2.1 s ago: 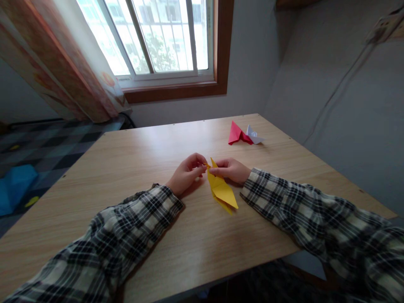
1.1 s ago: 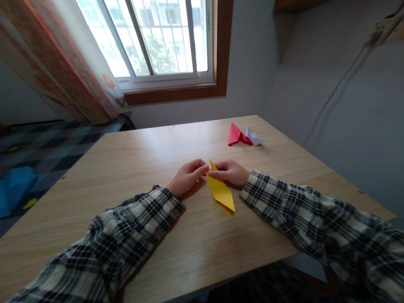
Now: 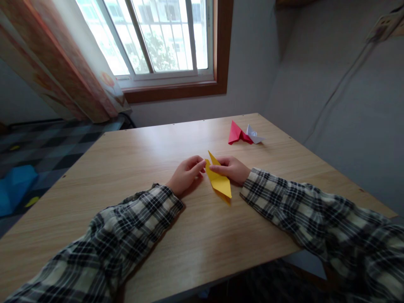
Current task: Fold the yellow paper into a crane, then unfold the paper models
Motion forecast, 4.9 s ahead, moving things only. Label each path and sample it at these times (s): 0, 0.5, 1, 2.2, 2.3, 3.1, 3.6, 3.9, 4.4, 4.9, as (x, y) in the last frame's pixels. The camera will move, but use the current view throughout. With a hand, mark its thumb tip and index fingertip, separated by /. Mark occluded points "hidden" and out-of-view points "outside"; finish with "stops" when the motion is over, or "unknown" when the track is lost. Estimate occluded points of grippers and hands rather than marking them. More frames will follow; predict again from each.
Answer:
yellow origami crane: (218, 179) (218, 180) (213, 174) (204, 154) (201, 152) (205, 158) (209, 160) (210, 160) (211, 157) (212, 155)
left hand: (207, 163)/(206, 169) (208, 162)/(206, 169) (198, 155)/(198, 161) (199, 155)/(204, 159) (197, 154)/(204, 157) (196, 156)/(199, 164) (200, 159)/(200, 168) (200, 159)/(198, 169) (201, 158)/(199, 169) (197, 152)/(197, 166)
right hand: (208, 169)/(207, 171) (208, 171)/(206, 173) (208, 169)/(207, 170) (220, 145)/(215, 154) (219, 145)/(215, 153) (216, 154)/(222, 160) (216, 152)/(216, 159) (215, 154)/(215, 160) (218, 150)/(218, 157) (222, 142)/(224, 155)

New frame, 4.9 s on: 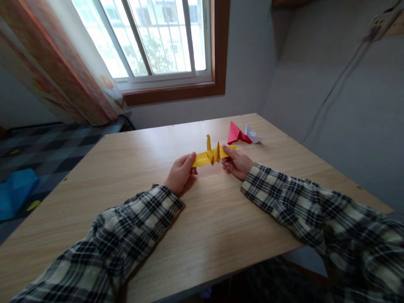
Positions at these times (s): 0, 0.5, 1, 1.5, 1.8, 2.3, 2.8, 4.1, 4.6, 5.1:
yellow origami crane: (211, 156) (211, 155) (211, 155) (210, 154) (211, 154) (210, 154) (226, 147) (245, 142) stops
left hand: (197, 152)/(197, 166) (196, 153)/(198, 166) (195, 152)/(197, 167) (194, 151)/(195, 166) (195, 152)/(195, 167) (190, 149)/(191, 162) (182, 145)/(183, 158) (184, 149)/(187, 158) (196, 171)/(193, 154) (200, 179)/(194, 160)
right hand: (221, 143)/(224, 155) (224, 140)/(224, 154) (225, 139)/(226, 154) (226, 138)/(226, 153) (225, 138)/(226, 152) (223, 143)/(227, 152) (237, 140)/(240, 144) (261, 124)/(267, 121) (222, 164)/(226, 138) (212, 177)/(213, 157)

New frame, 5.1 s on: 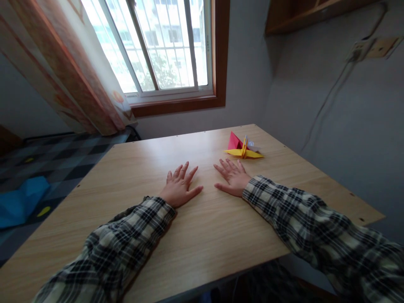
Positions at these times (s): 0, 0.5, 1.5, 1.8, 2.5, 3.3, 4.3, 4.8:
yellow origami crane: (244, 152) (244, 152) (244, 152) (244, 152) (241, 151) (219, 171) (211, 188) (211, 190)
left hand: (202, 187)/(196, 168) (202, 187)/(198, 171) (201, 186)/(198, 172) (201, 186)/(198, 172) (200, 185)/(197, 172) (196, 176)/(199, 167) (196, 176)/(202, 172) (193, 174)/(199, 179)

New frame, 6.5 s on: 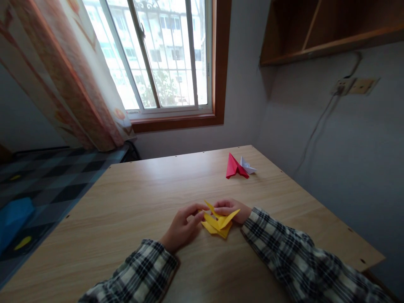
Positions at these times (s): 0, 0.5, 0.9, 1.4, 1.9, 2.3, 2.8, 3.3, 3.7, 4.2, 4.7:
yellow origami crane: (219, 225) (215, 223) (211, 210) (208, 214) (203, 204) (198, 201) (202, 205) (207, 200) (204, 202) stops
left hand: (204, 212)/(209, 211) (204, 210)/(205, 206) (203, 207)/(202, 205) (203, 210)/(204, 204) (202, 206)/(201, 210) (196, 203)/(198, 207) (203, 208)/(197, 207) (211, 215)/(209, 211) (211, 214)/(211, 206) (206, 214)/(209, 208) (206, 213)/(208, 213)
right hand: (213, 212)/(212, 214) (211, 212)/(211, 214) (214, 201)/(212, 201) (214, 202)/(210, 201) (211, 211)/(207, 196) (209, 211)/(214, 203) (207, 212)/(204, 208) (208, 208)/(209, 206) (206, 212)/(207, 207) (205, 213)/(205, 205) (207, 211)/(211, 208)

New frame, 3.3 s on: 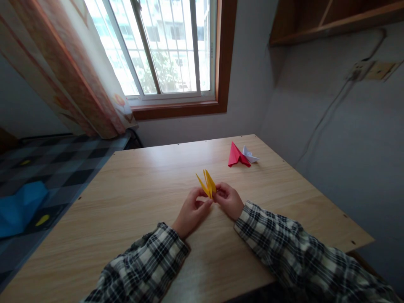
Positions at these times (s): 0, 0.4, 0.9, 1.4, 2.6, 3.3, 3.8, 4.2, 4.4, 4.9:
yellow origami crane: (208, 186) (206, 188) (205, 188) (205, 189) (205, 200) (204, 200) (204, 199) (203, 197) stops
left hand: (212, 199)/(210, 196) (212, 198)/(212, 191) (208, 198)/(211, 193) (208, 197)/(209, 197) (201, 193)/(203, 193) (201, 193)/(204, 195) (202, 193)/(204, 195) (199, 191)/(199, 191) (200, 192)/(199, 195) (202, 194)/(195, 187)
right hand: (210, 193)/(210, 191) (208, 197)/(209, 192) (207, 198)/(207, 190) (209, 196)/(212, 193) (208, 202)/(207, 183) (209, 204)/(204, 187) (211, 199)/(204, 191) (205, 205)/(205, 193) (206, 203)/(208, 201) (212, 194)/(211, 206)

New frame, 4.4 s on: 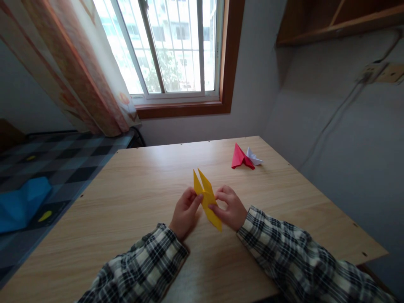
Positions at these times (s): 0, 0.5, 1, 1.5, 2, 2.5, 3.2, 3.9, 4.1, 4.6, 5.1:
left hand: (203, 195)/(202, 198) (204, 197)/(197, 188) (208, 200)/(207, 198) (203, 194)/(205, 197) (203, 194)/(205, 197) (204, 195)/(205, 198) (204, 195)/(203, 195) (207, 203)/(206, 187) (207, 202)/(206, 188) (201, 193)/(200, 187) (199, 194)/(201, 191)
right hand: (209, 206)/(211, 204) (216, 197)/(213, 209) (212, 195)/(212, 194) (209, 195)/(210, 194) (208, 195)/(206, 188) (207, 196)/(209, 192) (210, 197)/(210, 194) (213, 200)/(207, 193) (213, 202)/(208, 194) (212, 198)/(218, 196) (213, 198)/(215, 177)

